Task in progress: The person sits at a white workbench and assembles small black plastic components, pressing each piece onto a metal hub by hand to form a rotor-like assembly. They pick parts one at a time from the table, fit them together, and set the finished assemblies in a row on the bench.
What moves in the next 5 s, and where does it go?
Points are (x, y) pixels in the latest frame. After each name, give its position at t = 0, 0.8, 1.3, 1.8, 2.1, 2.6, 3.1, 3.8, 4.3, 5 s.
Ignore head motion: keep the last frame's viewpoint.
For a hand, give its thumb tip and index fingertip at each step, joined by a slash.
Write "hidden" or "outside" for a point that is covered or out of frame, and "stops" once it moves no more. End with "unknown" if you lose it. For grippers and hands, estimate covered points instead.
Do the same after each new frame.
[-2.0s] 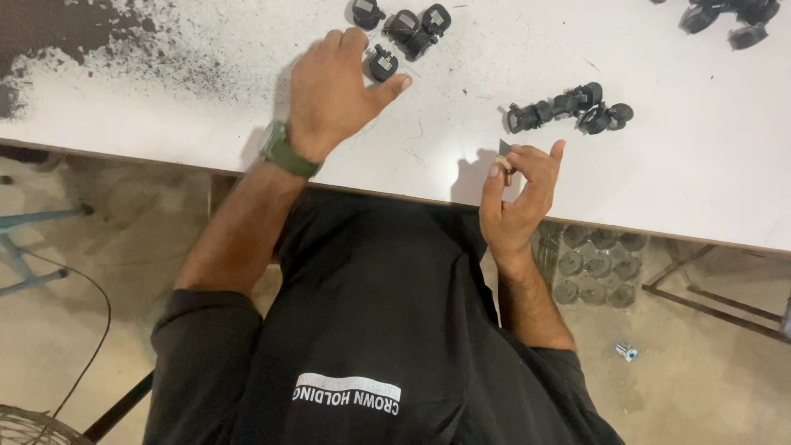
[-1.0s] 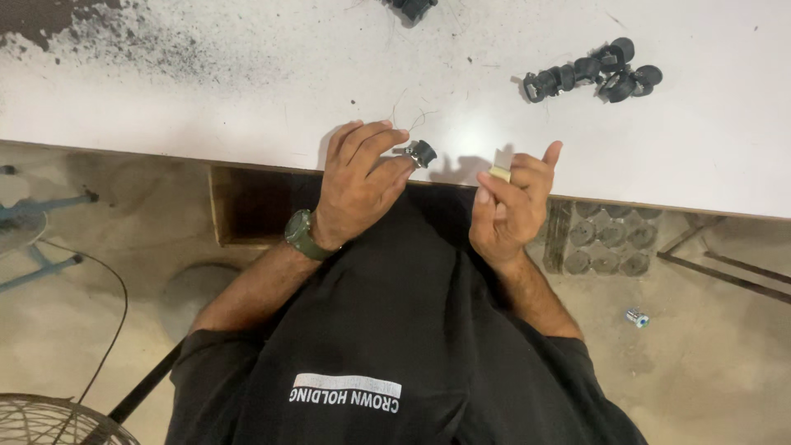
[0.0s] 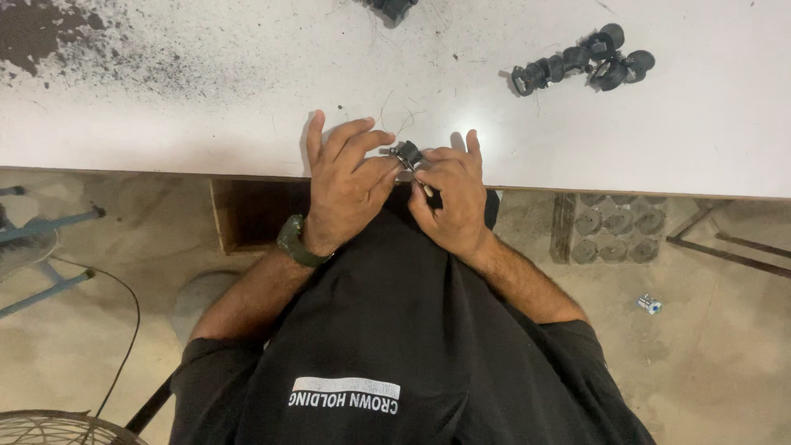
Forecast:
small blade with taped handle: (425, 188) (460, 172) (428, 129) (431, 134) (424, 138) (444, 136) (432, 188) (456, 168) (499, 119) (431, 126)
small black plastic bobbin: (407, 155) (405, 150) (406, 150) (406, 153) (405, 158) (408, 153) (414, 157) (447, 145) (508, 59) (508, 59)
small black plastic bobbin: outside outside outside outside outside outside outside outside outside (408, 151)
left hand: (400, 167)/(395, 164) (389, 165)/(388, 140) (393, 168)/(401, 153) (384, 162)/(385, 153) (393, 167)/(393, 158) (391, 162)/(387, 155) (404, 169)/(401, 158) (431, 148)/(429, 139) (400, 67)/(379, 55) (396, 166)/(412, 136)
right hand: (418, 184)/(422, 179) (449, 171)/(443, 171) (410, 166)/(418, 140) (408, 170)/(419, 148) (406, 175)/(415, 151) (419, 171)/(428, 150) (423, 179)/(428, 175) (450, 162)/(456, 154) (484, 128)/(494, 119) (408, 170)/(417, 138)

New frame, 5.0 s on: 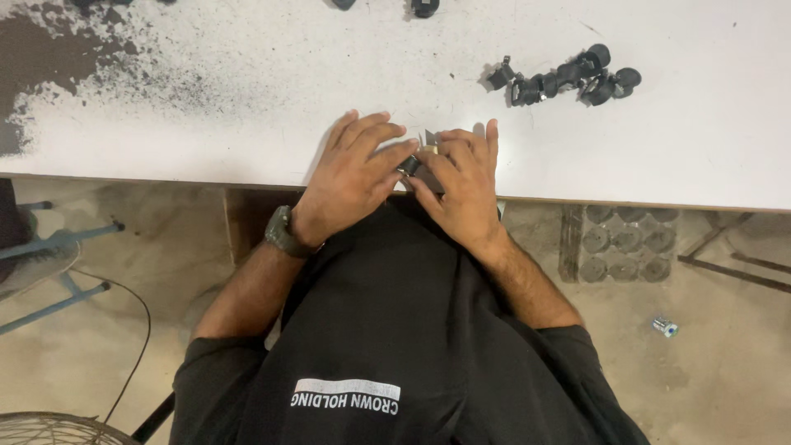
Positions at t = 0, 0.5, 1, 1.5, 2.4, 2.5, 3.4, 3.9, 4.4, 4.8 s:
small blade with taped handle: (431, 142) (441, 177) (429, 200) (429, 200) (430, 203) (429, 212) (436, 145) (432, 150) (438, 148) (432, 199)
left hand: (398, 179)/(413, 151) (397, 180)/(400, 176) (404, 183)/(399, 186) (397, 178)/(397, 175) (396, 176)/(395, 174) (397, 176)/(396, 174) (391, 165)/(391, 156) (397, 178)/(399, 170) (394, 172)/(388, 168) (405, 177)/(398, 172)
right hand: (410, 183)/(419, 153) (429, 189)/(432, 180) (421, 192)/(423, 187) (420, 191)/(422, 186) (420, 192)/(422, 190) (420, 194)/(421, 194) (412, 182)/(419, 155) (410, 187)/(419, 162) (419, 184)/(424, 159) (424, 193)/(428, 187)

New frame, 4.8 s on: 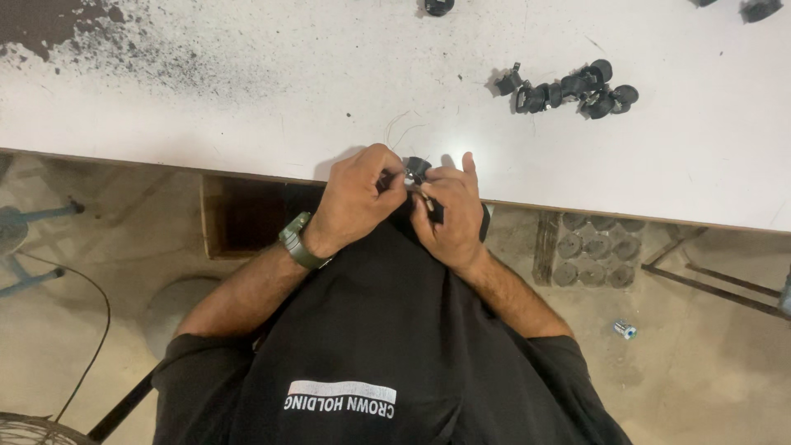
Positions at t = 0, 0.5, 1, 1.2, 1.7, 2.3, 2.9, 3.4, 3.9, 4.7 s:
small blade with taped handle: (426, 201) (426, 203) (501, 148) (476, 150) (440, 149) (450, 151) (432, 197) stops
small black plastic bobbin: (415, 169) (417, 172) (513, 115) stops
small black plastic bobbin: (438, 6) (438, 6) (438, 6) outside (419, 181) (418, 163) stops
left hand: (402, 178)/(396, 172) (401, 180)/(396, 173) (440, 39)/(402, 6) (468, 11)/outside (410, 185)/(429, 162) (385, 220)/(372, 190) (403, 179)/(403, 173) (408, 177)/(404, 176) (401, 175)/(401, 169) (410, 177)/(404, 177)
right hand: (418, 194)/(425, 189) (419, 196)/(423, 192) (495, 160)/(508, 152) (475, 165)/(478, 155) (422, 185)/(431, 161) (424, 184)/(436, 168) (423, 188)/(428, 182) stops

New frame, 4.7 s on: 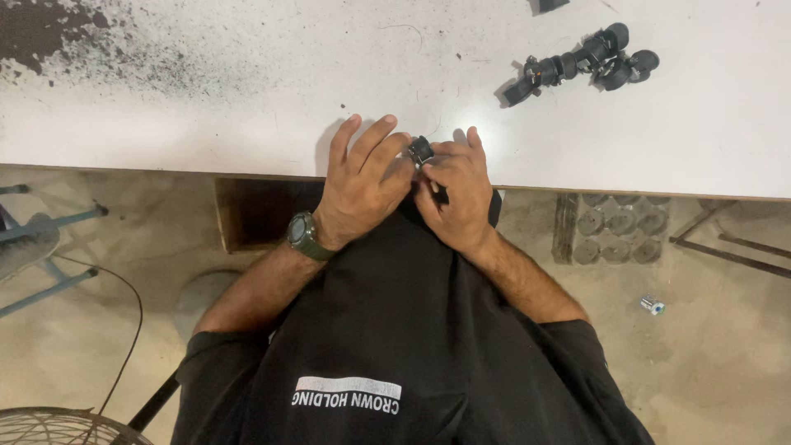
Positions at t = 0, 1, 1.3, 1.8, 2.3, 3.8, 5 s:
small blade with taped handle: (433, 184) (432, 189) (449, 153) (439, 134) (443, 133) (752, 12) outside
left hand: (411, 164)/(404, 164) (403, 163)/(403, 160) (403, 160)/(398, 127) (392, 161)/(392, 156) (391, 161)/(384, 159) (579, 69)/outside outside
right hand: (423, 176)/(429, 170) (424, 173)/(424, 173) (439, 167)/(437, 158) (416, 170)/(426, 147) (416, 173)/(424, 149) (732, 9)/(724, 6) outside

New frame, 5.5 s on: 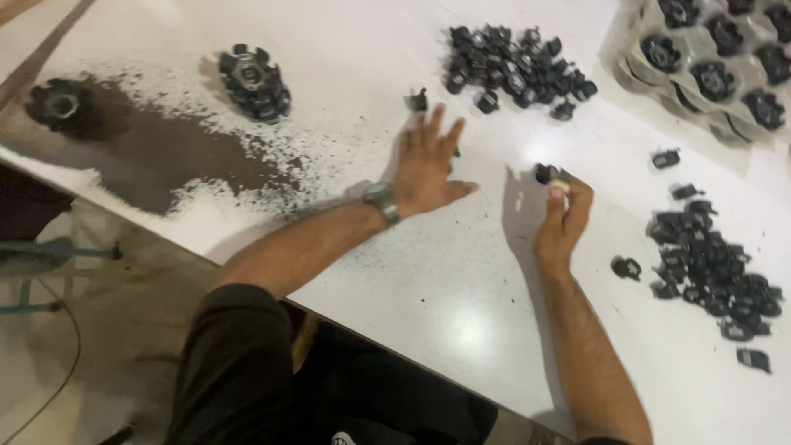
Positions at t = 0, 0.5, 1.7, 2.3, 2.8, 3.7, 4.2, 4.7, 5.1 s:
small blade with taped handle: (559, 184) (508, 204) (519, 347) (490, 369) (488, 370) (489, 370) (487, 373) (499, 374) (497, 370)
small group of black plastic bobbins: (445, 146) (459, 157) stops
black stator with metal hub: (248, 70) (248, 70) (435, 309) (466, 339) (466, 342) (464, 341) (465, 341) (471, 344) (470, 347)
left hand: (476, 191)/(456, 119) outside (439, 351)/(469, 275) (467, 347)/(470, 332) (468, 349)/(471, 336) (469, 347)/(467, 339) (461, 341)/(465, 334) stops
right hand: (559, 176)/(557, 169) (506, 204)/(498, 190) (515, 355)/(532, 351) (483, 365)/(496, 361) (480, 364)/(492, 359) (480, 360)/(493, 358) (478, 362)/(490, 359) (490, 363)/(502, 362) (487, 358)/(499, 358)

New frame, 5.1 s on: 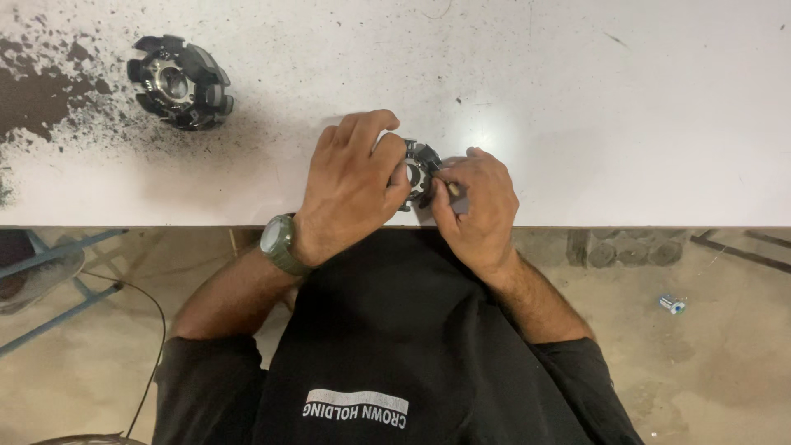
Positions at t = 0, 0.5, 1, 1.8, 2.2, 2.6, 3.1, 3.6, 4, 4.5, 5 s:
small blade with taped handle: (450, 187) (449, 192) (436, 198) (446, 189) (561, 138) (475, 179) (430, 192) (427, 188) (427, 191) (440, 192) (433, 184)
black stator with metal hub: (410, 174) (412, 179) (412, 183) (420, 179) (556, 110) (574, 104) stops
black stator with metal hub: (176, 82) (176, 82) (176, 82) (176, 82) (182, 71) (399, 172) stops
left hand: (400, 168)/(396, 156) (408, 170)/(407, 155) (399, 178)/(395, 165) (371, 206)/(372, 192) (232, 99)/outside (423, 194)/(408, 132) (393, 177)/(389, 167) (402, 172)/(394, 164) (397, 174)/(388, 169) (381, 166)/(367, 158) (384, 166)/(379, 149)
right hand: (438, 177)/(446, 172) (434, 182)/(442, 177) (425, 190)/(430, 186) (440, 180)/(441, 175) (554, 135)/(568, 127) (476, 184)/(490, 178) (421, 188)/(422, 177) (422, 185)/(423, 174) (419, 185)/(421, 177) (427, 181)/(433, 175) (424, 178)/(430, 170)

